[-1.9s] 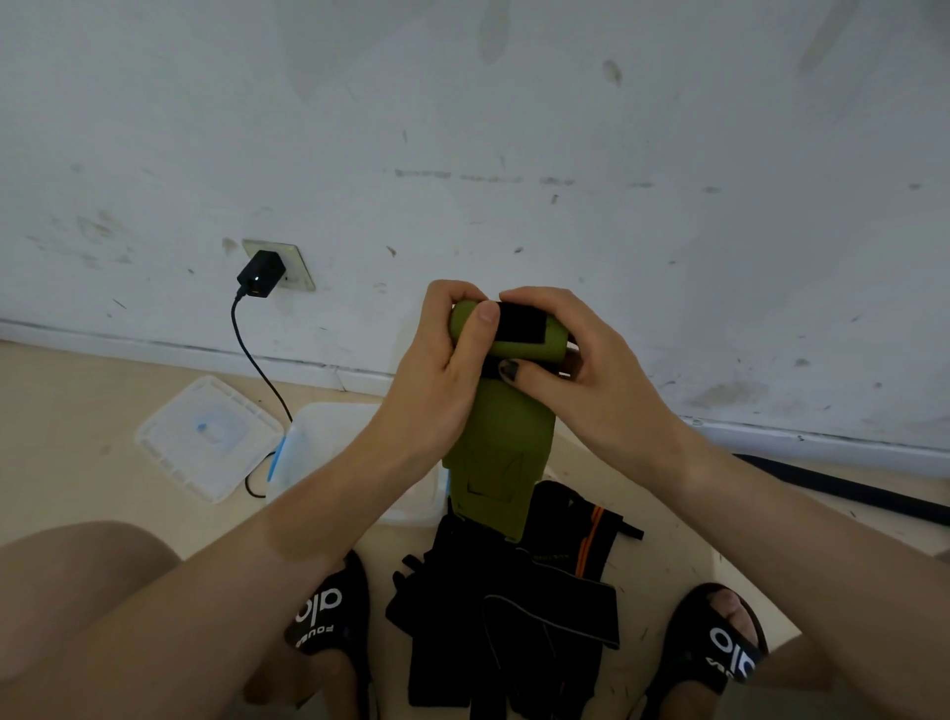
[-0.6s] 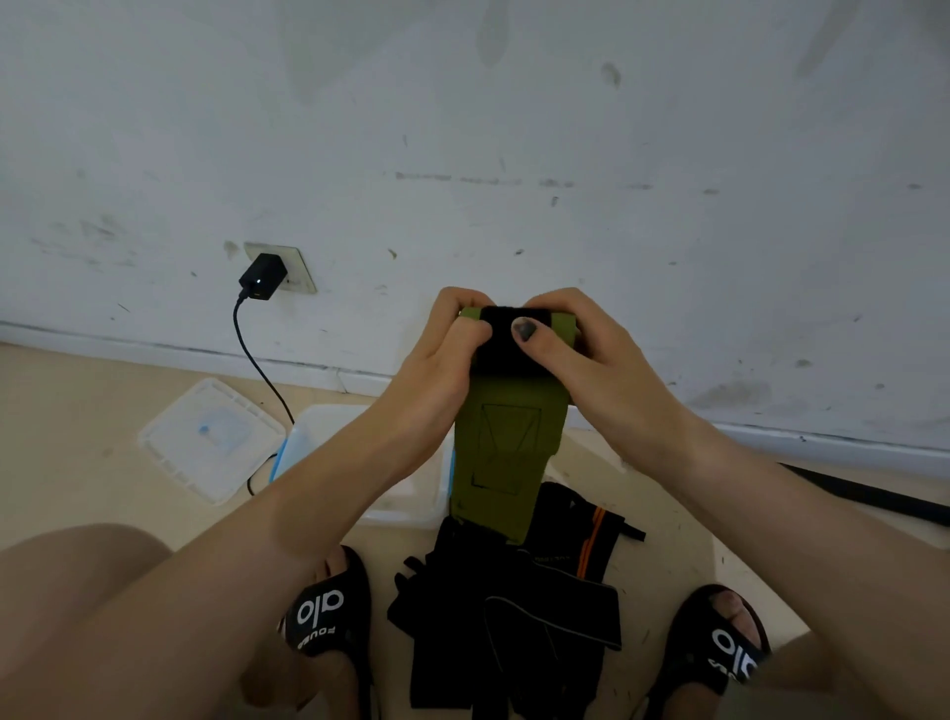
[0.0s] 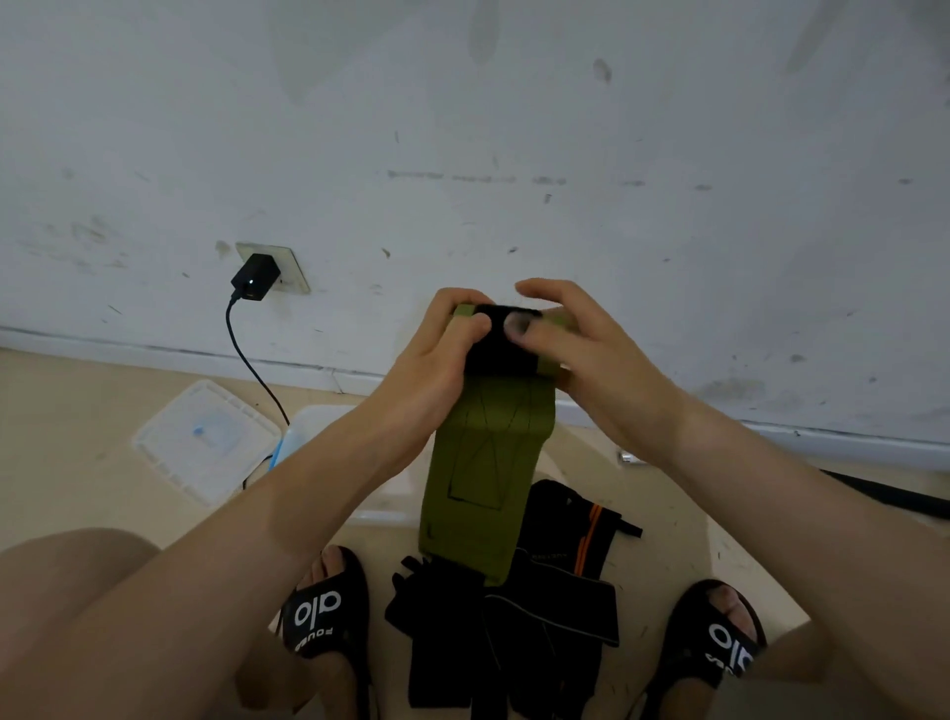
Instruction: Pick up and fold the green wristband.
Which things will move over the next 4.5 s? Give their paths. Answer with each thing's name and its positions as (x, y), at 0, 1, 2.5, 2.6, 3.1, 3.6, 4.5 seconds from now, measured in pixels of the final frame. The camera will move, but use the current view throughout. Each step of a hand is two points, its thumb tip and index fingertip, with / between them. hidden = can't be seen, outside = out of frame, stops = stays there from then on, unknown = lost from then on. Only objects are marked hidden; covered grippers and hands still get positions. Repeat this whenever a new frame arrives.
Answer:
green wristband: (497, 408) (493, 405) (491, 395) (488, 392) (503, 378) (498, 373) (491, 367)
left hand: (476, 309)/(498, 307) (473, 318)/(483, 306) (475, 302)/(491, 315) (476, 309)/(488, 315) (491, 335)/(494, 319) (476, 307)/(490, 326) (501, 345)/(474, 290)
right hand: (505, 316)/(508, 294) (490, 311)/(498, 327) (495, 331)/(502, 318) (494, 336)/(500, 316) (507, 305)/(486, 320) (497, 346)/(500, 316) (496, 316)/(482, 313)

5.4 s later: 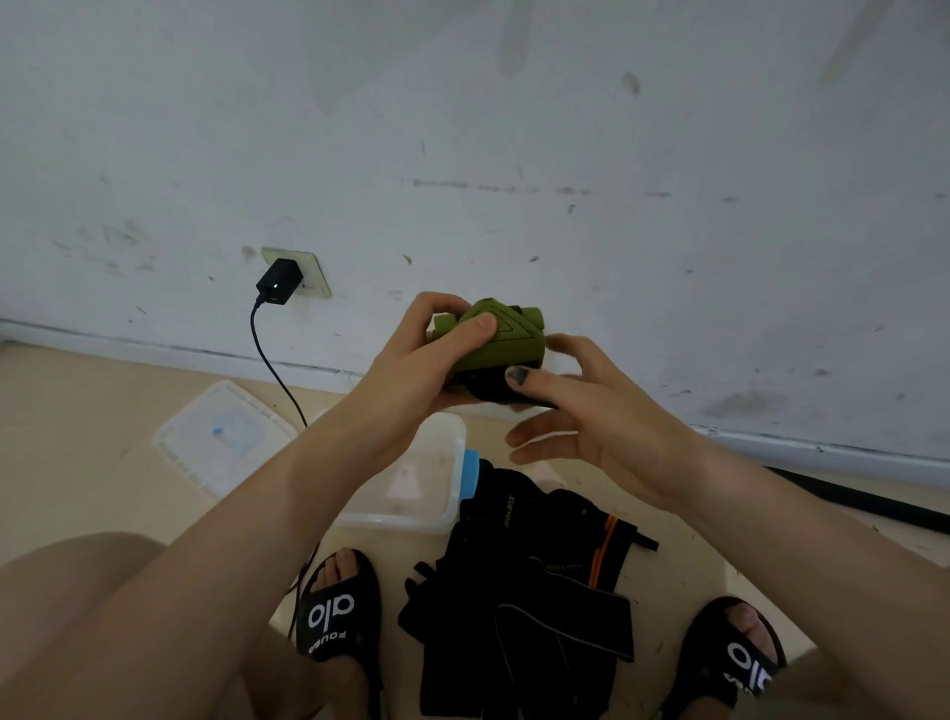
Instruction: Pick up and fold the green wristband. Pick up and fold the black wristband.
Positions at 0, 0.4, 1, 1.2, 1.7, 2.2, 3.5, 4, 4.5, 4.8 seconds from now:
green wristband: (497, 349) (506, 366) (505, 382) (506, 388) (529, 416) (513, 438) (587, 456) (587, 465) (588, 474) (588, 474)
left hand: (486, 318)/(480, 318) (495, 335)/(489, 326) (512, 370)/(522, 359) (513, 371)/(527, 366) (502, 352)/(544, 385) (518, 393)/(518, 412) (527, 506)/(527, 479) (522, 521)/(524, 498) (498, 549)/(507, 509) (501, 536)/(523, 487)
right hand: (505, 379)/(532, 333) (525, 388)/(539, 320) (549, 401)/(522, 387) (549, 381)/(533, 391) (537, 362)/(526, 366) (521, 372)/(498, 394) (584, 476)/(588, 452) (588, 485)/(607, 441) (579, 527)/(589, 526) (555, 530)/(559, 519)

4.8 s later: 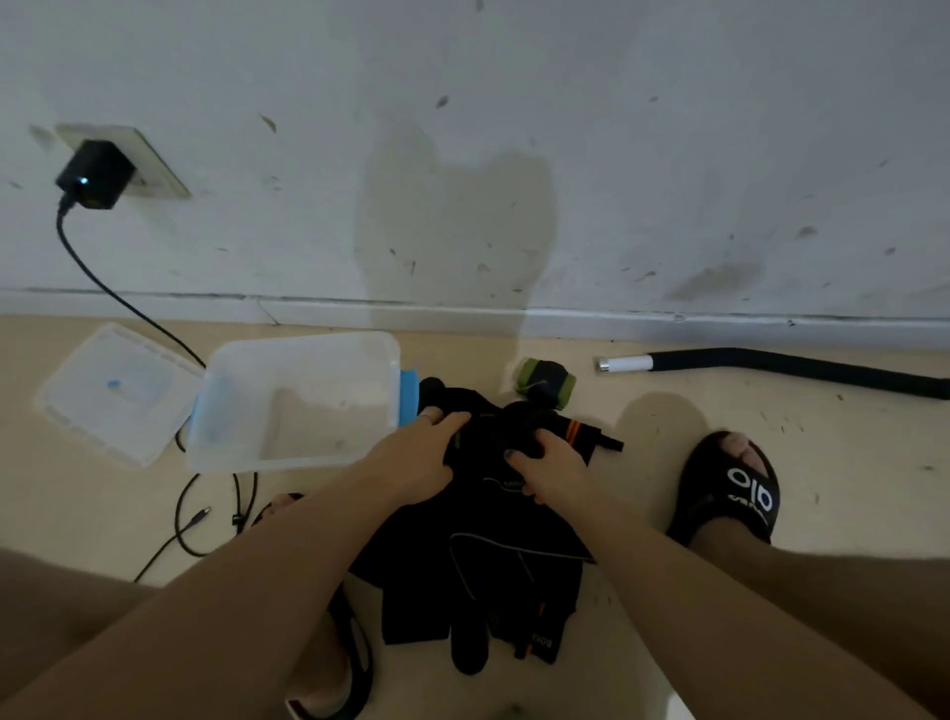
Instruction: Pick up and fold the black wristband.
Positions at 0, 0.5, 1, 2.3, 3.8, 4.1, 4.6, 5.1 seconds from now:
black wristband with yellow lettering: (496, 441) (521, 406) (537, 347) (529, 195) (527, 197) (520, 165) (574, 120) (529, 139)
left hand: (447, 464)/(470, 407) (501, 421)/(501, 394) (534, 345)/(485, 330) (498, 181)/(442, 182) (509, 74)/(488, 173) (502, 58)/(483, 119) outside/(397, 27) (451, 29)/(437, 70)
right hand: (508, 448)/(514, 435) (531, 383)/(529, 396) (569, 245)/(613, 273) (548, 81)/(505, 137) (530, 50)/(548, 119) (529, 39)/(550, 105) outside/(601, 63) outside/(571, 74)

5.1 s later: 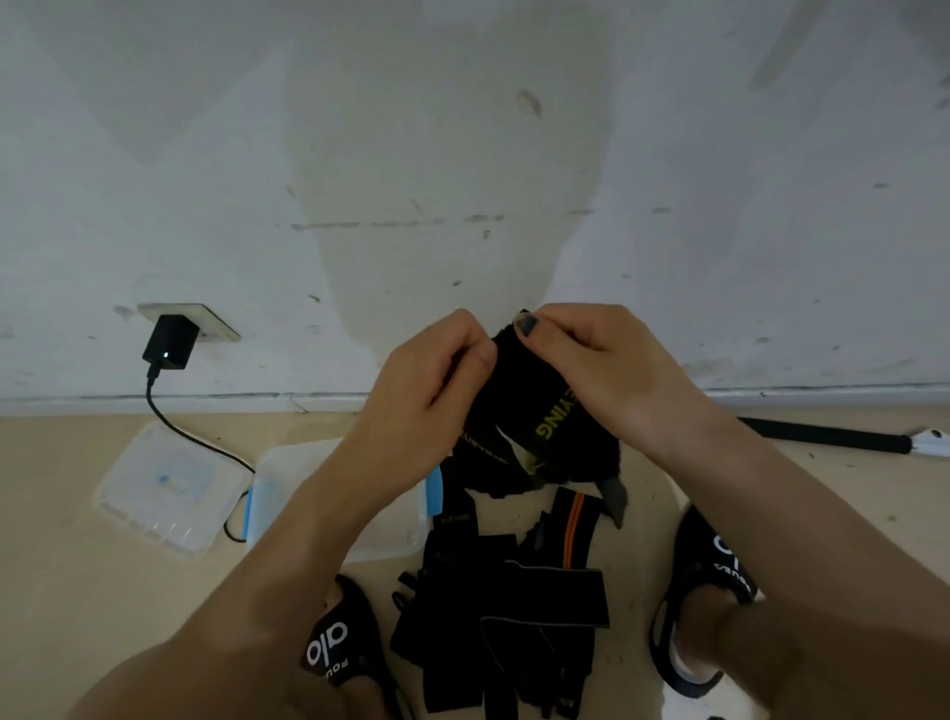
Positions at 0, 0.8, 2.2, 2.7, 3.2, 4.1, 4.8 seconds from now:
black wristband with yellow lettering: (537, 413) (516, 377) (392, 437) (428, 417) (494, 374) (457, 381) (451, 394)
left hand: (480, 341)/(474, 378) (410, 307)/(417, 349) unknown
right hand: (520, 316)/(563, 369) (547, 368)/(523, 344) (472, 379)/(453, 346) (447, 414)/(473, 335) (508, 332)/(518, 302) (474, 375)/(484, 408) (461, 355)/(411, 370)

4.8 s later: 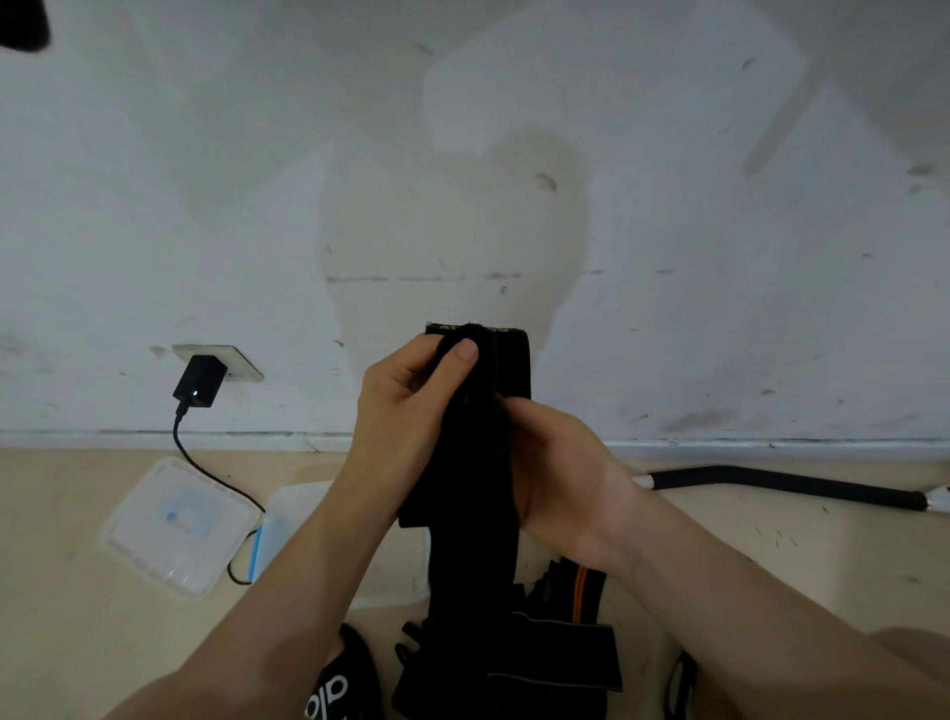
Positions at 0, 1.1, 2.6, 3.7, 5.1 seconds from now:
black wristband with yellow lettering: (472, 438) (479, 380) (492, 414) (503, 415) (528, 427)
left hand: (466, 345)/(480, 368) (420, 331)/(433, 316) (459, 348)/(479, 322) (476, 350)/(483, 327) (502, 359)/(514, 384)
right hand: (482, 402)/(434, 414) (549, 362)/(539, 360) (508, 381)/(494, 395) (516, 356)/(535, 404) (552, 332)/(513, 354)

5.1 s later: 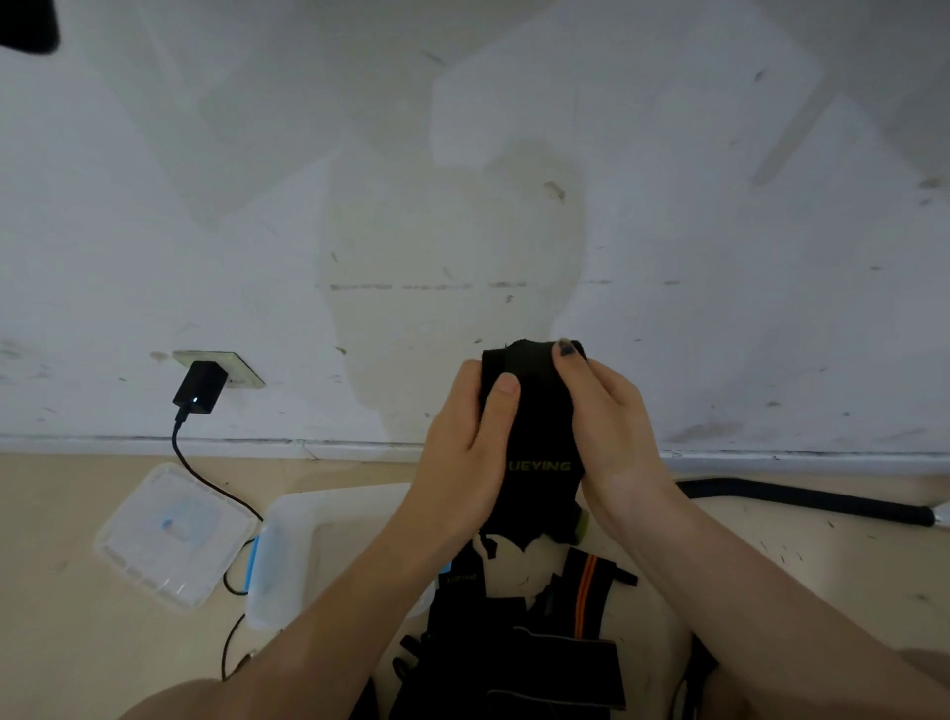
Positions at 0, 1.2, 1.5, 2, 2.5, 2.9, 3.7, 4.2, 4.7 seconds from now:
black wristband with yellow lettering: (534, 438) (512, 435) (532, 440) (515, 435) (523, 437) (506, 428) (521, 443) stops
left hand: (509, 368)/(521, 394) (492, 372)/(514, 369) (528, 417)/(526, 394) (505, 404)/(497, 378) (505, 402)/(503, 363) (497, 379)/(505, 370) (491, 374)/(518, 378) (493, 375)/(524, 369) (488, 371)/(504, 363)
right hand: (559, 342)/(519, 363) (526, 388)/(519, 396) (556, 360)/(532, 369) (547, 395)/(543, 360) (546, 408)/(544, 355) (541, 390)/(537, 371) (554, 359)/(571, 352) (526, 399)/(531, 367) (563, 367)/(544, 335)

